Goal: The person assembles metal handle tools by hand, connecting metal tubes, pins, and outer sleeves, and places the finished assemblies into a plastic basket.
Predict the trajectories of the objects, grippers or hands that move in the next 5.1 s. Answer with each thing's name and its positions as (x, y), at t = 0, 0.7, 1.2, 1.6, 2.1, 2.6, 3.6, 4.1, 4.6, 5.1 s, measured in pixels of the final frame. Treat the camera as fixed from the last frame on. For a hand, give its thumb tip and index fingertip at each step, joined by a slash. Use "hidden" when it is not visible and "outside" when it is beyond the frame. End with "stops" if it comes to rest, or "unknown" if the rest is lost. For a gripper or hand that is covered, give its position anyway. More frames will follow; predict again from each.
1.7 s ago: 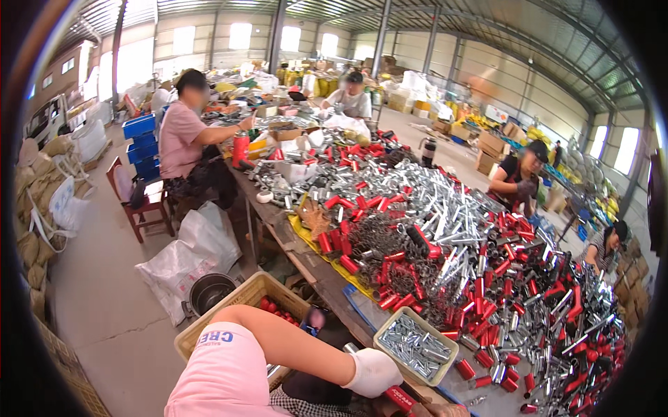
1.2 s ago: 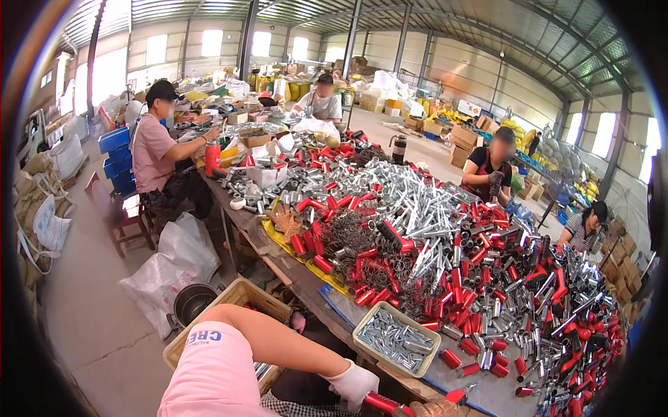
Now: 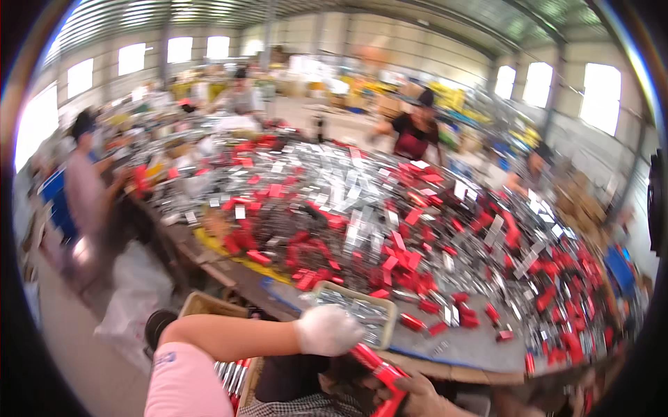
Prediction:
red-handled metal tool: (373, 362) (369, 370) (365, 397) (363, 355) (349, 367) (362, 333) (350, 381) (361, 406) (362, 397) (343, 373)
left hand: (348, 342)/(343, 339) (338, 348)/(336, 344) (337, 406)/(335, 400) (339, 345)/(337, 341) (320, 353)/(317, 348) (330, 292)/(341, 282) (269, 339)/(350, 369) outside/(352, 411) (350, 412)/(348, 402) (370, 366)/(371, 361)
right hand: (395, 383)/(379, 369) (392, 386)/(376, 378) (388, 405)/(378, 393) (386, 386)/(376, 362) (365, 386)/(356, 381) (371, 384)/(379, 350) (400, 402)/(390, 375) (378, 415)/(383, 404) (385, 403)/(381, 387) (341, 383)/(329, 374)

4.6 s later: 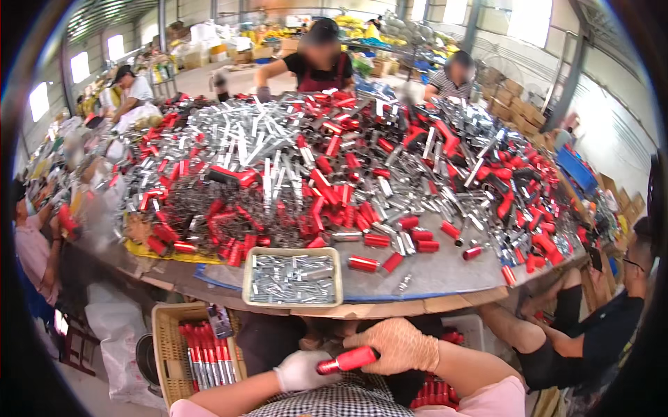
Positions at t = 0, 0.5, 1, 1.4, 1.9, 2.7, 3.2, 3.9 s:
red-handled metal tool: (344, 362) (307, 350) (321, 333) (318, 339) (340, 351) hidden hidden hidden
small metal pin: hidden hidden hidden (435, 225) (351, 344) hidden hidden hidden
left hand: (339, 379)/(334, 368) (321, 349)/(325, 337) (332, 342)/(327, 321) (329, 336)/(330, 325) (354, 364)/(354, 341) (337, 331)/(340, 318) (328, 337)/(335, 316) (330, 330)/(327, 322)
right hand: (369, 365)/(358, 347) (314, 356)/(299, 347) (427, 238)/(428, 229) (437, 233)/(435, 223) (358, 350)/(347, 338) (375, 199)/(382, 193) (386, 196)/(393, 188) (402, 172)/(400, 163)

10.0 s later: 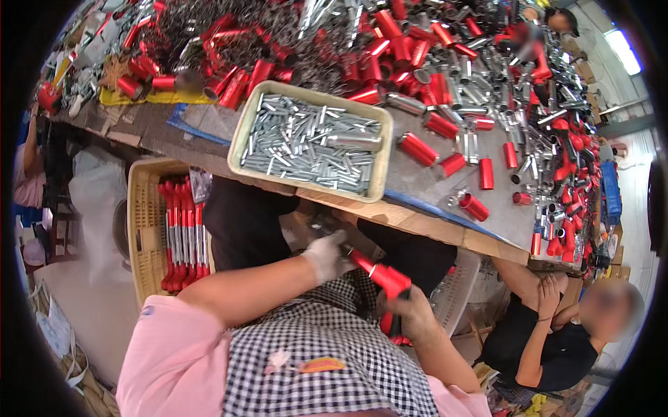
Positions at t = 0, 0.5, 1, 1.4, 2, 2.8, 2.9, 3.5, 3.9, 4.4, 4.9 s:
red-handled metal tool: (374, 271) (372, 251) (366, 255) (358, 260) (344, 269) (189, 288) (191, 280) (184, 266) (163, 225) (183, 222) hidden
left hand: (345, 234)/(353, 237) (364, 233)/(372, 231) (343, 235)/(345, 233) (350, 236)/(348, 238) (283, 206)/(299, 218) (194, 278)/(202, 277) (203, 289)/(203, 283) (175, 257)/(178, 259) (158, 228)/(158, 221) (174, 196)/(173, 195) (184, 198)/(182, 182)
right hand: (383, 305)/(379, 288) (362, 256)/(360, 250) (320, 200)/(327, 176) (344, 198)/(342, 179) (394, 306)/(386, 286) (204, 308)/(208, 308) (222, 306)/(224, 298) (297, 266)/(301, 263) (314, 264)/(316, 265) (322, 263)/(329, 263) (328, 262)/(329, 264)

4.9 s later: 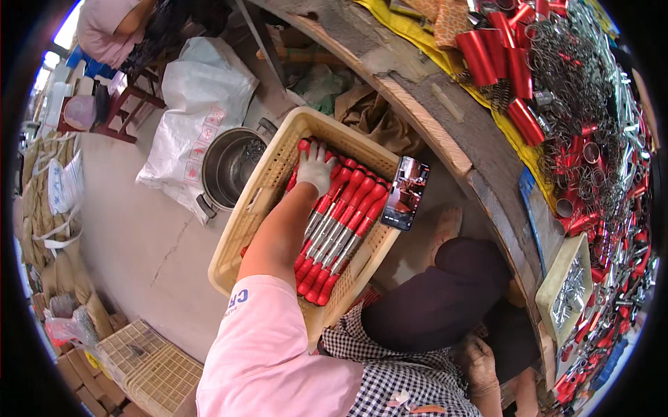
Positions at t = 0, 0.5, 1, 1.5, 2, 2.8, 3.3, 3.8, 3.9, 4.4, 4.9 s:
silver metal rod: hidden hidden hidden hidden hidden hidden hidden hidden (630, 98) hidden (550, 362)
left hand: (330, 178)/(334, 158) (351, 168)/(355, 165) (347, 168)/(351, 166) (340, 168)/(350, 165) (344, 180)/(348, 157) (333, 177)/(324, 150) (559, 328)/(570, 316) (635, 192)/(633, 179) (625, 135)/(623, 119) unknown
right hand: (470, 344)/(463, 342) (468, 349)/(464, 344) (465, 349)/(461, 342) (461, 348)/(457, 341) (462, 345)/(457, 339) (474, 349)/(471, 338) (505, 377)/(509, 365) (520, 374)/(524, 364) (524, 372)/(528, 363) (541, 375)/(549, 368) (533, 376)/(541, 361)

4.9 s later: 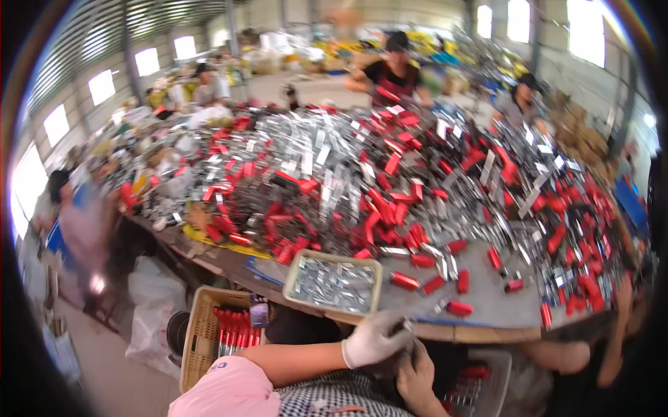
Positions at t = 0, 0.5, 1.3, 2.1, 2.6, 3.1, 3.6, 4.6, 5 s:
silver metal rod: (403, 332) (394, 342) (443, 346) (439, 339) (386, 332) (405, 325) (392, 347) (460, 275) (462, 276)
chrome metal sleeve: hidden hidden (437, 239) (441, 306) (384, 324) (425, 342) (412, 351) (477, 301) (478, 305)
left hand: (407, 335)/(406, 326) (399, 334)/(412, 316) (443, 262)/(430, 244) (440, 309)/(444, 294) (377, 329)/(371, 304) (324, 285)/(328, 272) (387, 355)/(390, 343) (489, 216)/(487, 209) (474, 219)/(469, 214)
right hand: (402, 353)/(406, 338) (385, 361)/(388, 347) (435, 362)/(443, 351) (433, 351)/(436, 340) (376, 347)/(393, 312) (428, 349)/(416, 333) (403, 362)/(422, 317) (473, 309)/(480, 300) (472, 312)/(480, 299)

